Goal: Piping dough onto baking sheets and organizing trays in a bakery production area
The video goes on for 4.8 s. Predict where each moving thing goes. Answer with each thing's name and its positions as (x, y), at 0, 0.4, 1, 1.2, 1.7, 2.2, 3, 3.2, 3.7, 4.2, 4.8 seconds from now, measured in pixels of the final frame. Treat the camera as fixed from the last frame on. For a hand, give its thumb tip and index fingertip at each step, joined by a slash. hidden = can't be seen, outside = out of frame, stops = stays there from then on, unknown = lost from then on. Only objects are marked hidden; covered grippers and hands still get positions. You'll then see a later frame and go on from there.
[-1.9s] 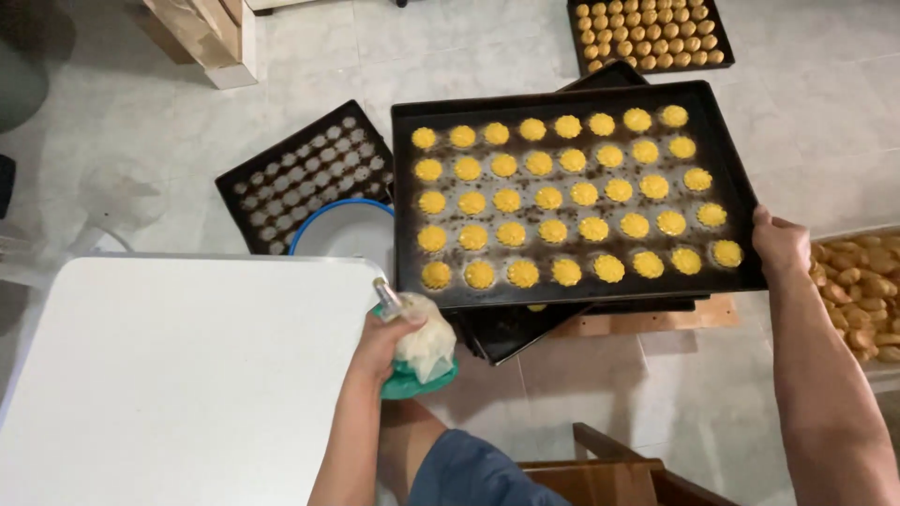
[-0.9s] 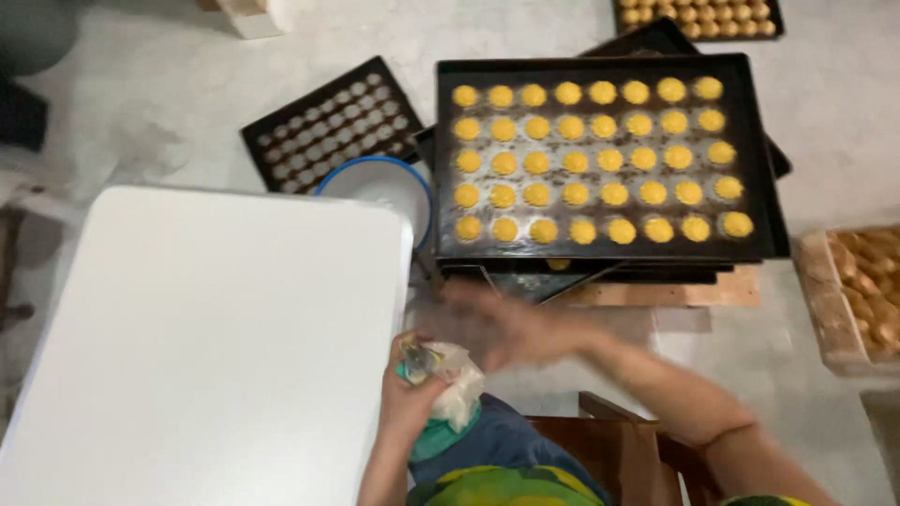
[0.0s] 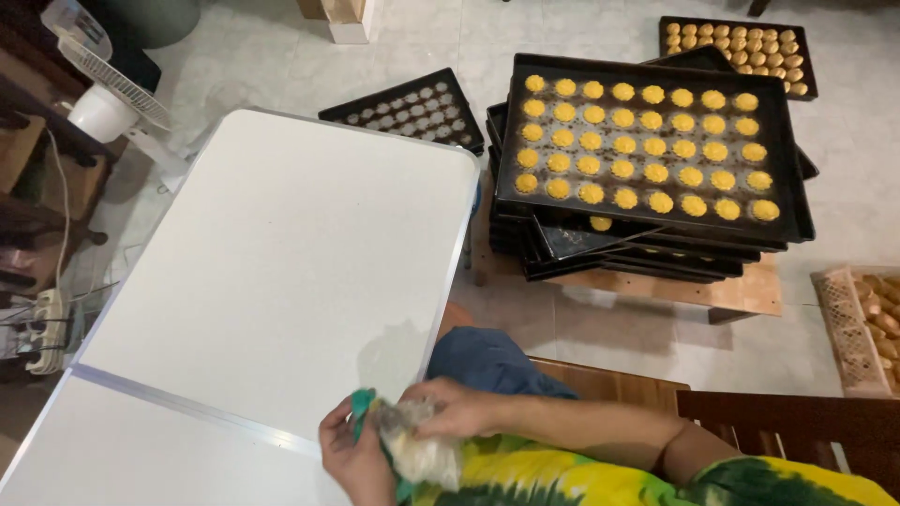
clear piping bag with metal nozzle: (418, 447) (460, 346) (393, 166) (346, 156) (250, 221) hidden hidden hidden hidden hidden hidden
green plastic bag: (374, 439) (405, 365) (326, 194) (240, 160) outside (266, 168) (712, 141) (733, 71) outside outside outside
left hand: (374, 409)/(349, 406) (379, 345)/(371, 356) (319, 251)/(300, 246) (240, 219)/(188, 175) (89, 207)/(80, 126) (292, 227)/(287, 142) (654, 146)/(689, 151) (791, 58)/(810, 35) outside outside outside
right hand: (417, 430)/(400, 410) (459, 332)/(446, 305) (395, 156)/(386, 141) (347, 149)/(336, 134) (230, 208)/(203, 188) (338, 151)/(325, 172) (741, 141)/(746, 140) (739, 149)/(780, 71) outside outside outside

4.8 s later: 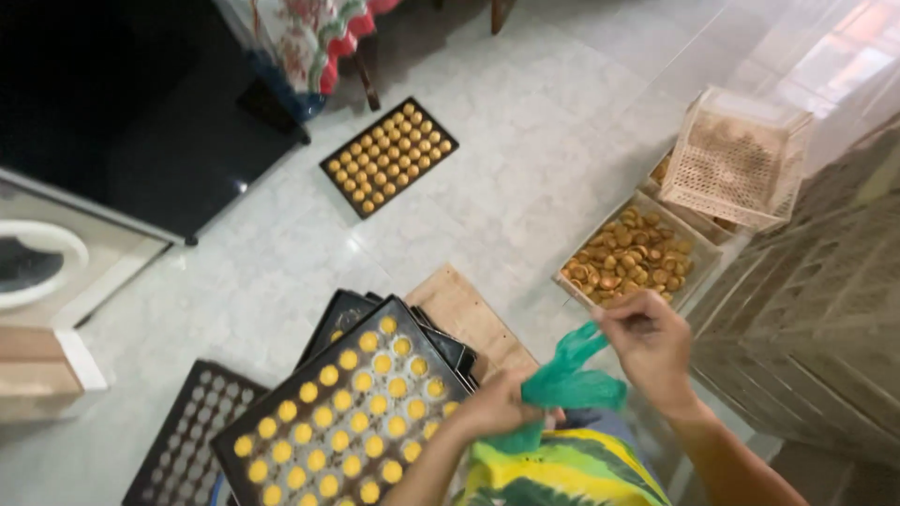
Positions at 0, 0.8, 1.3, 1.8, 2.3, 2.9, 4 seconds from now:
green plastic bag: (562, 382) (618, 169) (529, 56) (385, 41) (212, 20) (5, 132) outside
black refrigerator door: (141, 112) (141, 112) (141, 112) (141, 112) (141, 112) (141, 112) (108, 71)
left hand: (553, 422)/(559, 415) (596, 183)/(590, 187) (524, 79)/(524, 71) (384, 63)/(374, 59) (253, 73)/(241, 90) (27, 152)/(16, 145) outside
right hand: (596, 329)/(609, 331) (630, 184)/(633, 199) (533, 173)/(521, 176) (395, 57)/(389, 58) (245, 55)/(223, 35) (37, 145)/(38, 153) outside

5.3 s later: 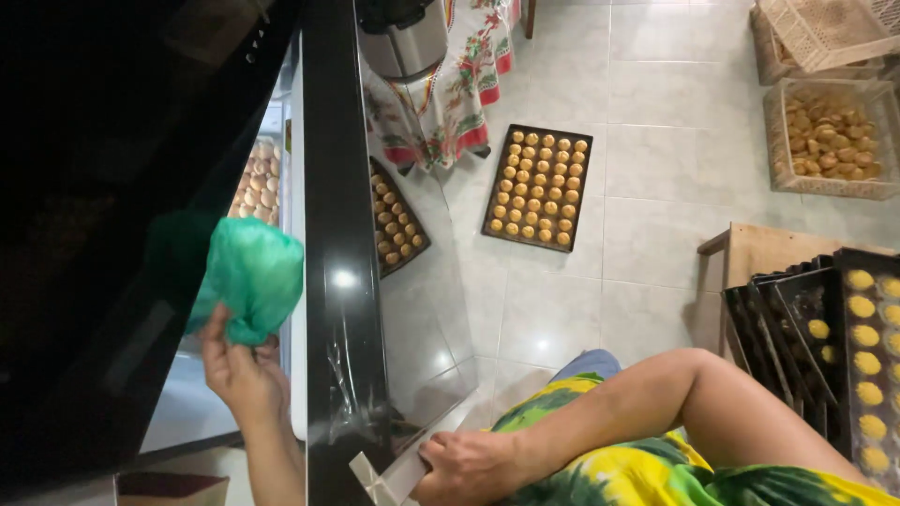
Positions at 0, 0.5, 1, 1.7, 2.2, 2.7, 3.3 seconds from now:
green plastic bag: (253, 277) (208, 293) hidden hidden hidden hidden hidden
black refrigerator door: (373, 281) (366, 285) (330, 214) (446, 128) hidden hidden hidden
left hand: (247, 344)/(222, 313) (296, 342)/(303, 309) (506, 342)/(511, 329) (575, 244)/(555, 246) (658, 86)/(644, 95) (807, 28)/(785, 36) (818, 17)/(797, 26)
right hand: (429, 480)/(441, 483) (437, 485)/(444, 490) (472, 429)/(470, 419) (731, 242)/(725, 247) (786, 150)/(770, 157) (860, 129)/(842, 132) (817, 112)/(784, 127)

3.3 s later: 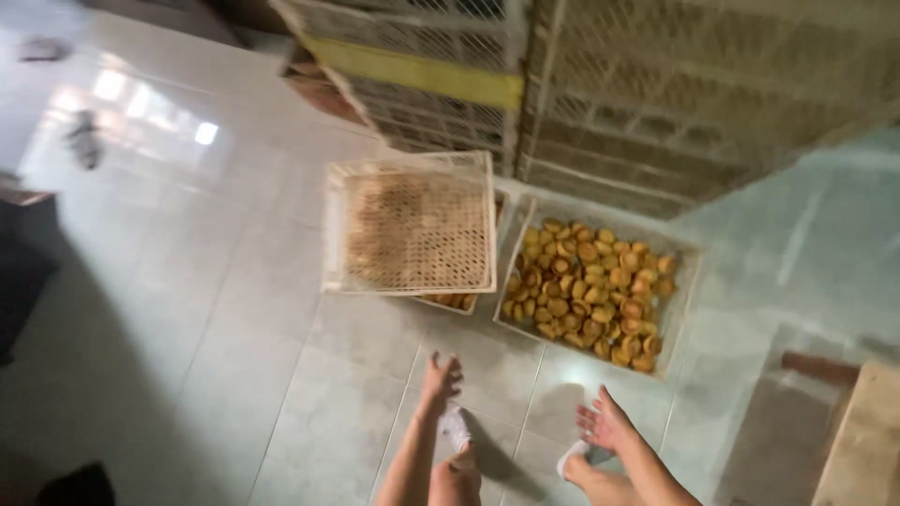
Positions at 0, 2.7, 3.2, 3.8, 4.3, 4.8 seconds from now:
empty white plastic crate: (411, 225) (646, 284) (859, 312) outside (898, 108) outside
white plastic crate of baked pastries: (591, 288) hidden hidden (886, 355) outside outside
left hand: (456, 354)/(441, 351) (583, 278)/(585, 278) (778, 262)/(790, 267) (858, 186)/(858, 184) (835, 123)/(844, 110) (875, 100)/(894, 86)

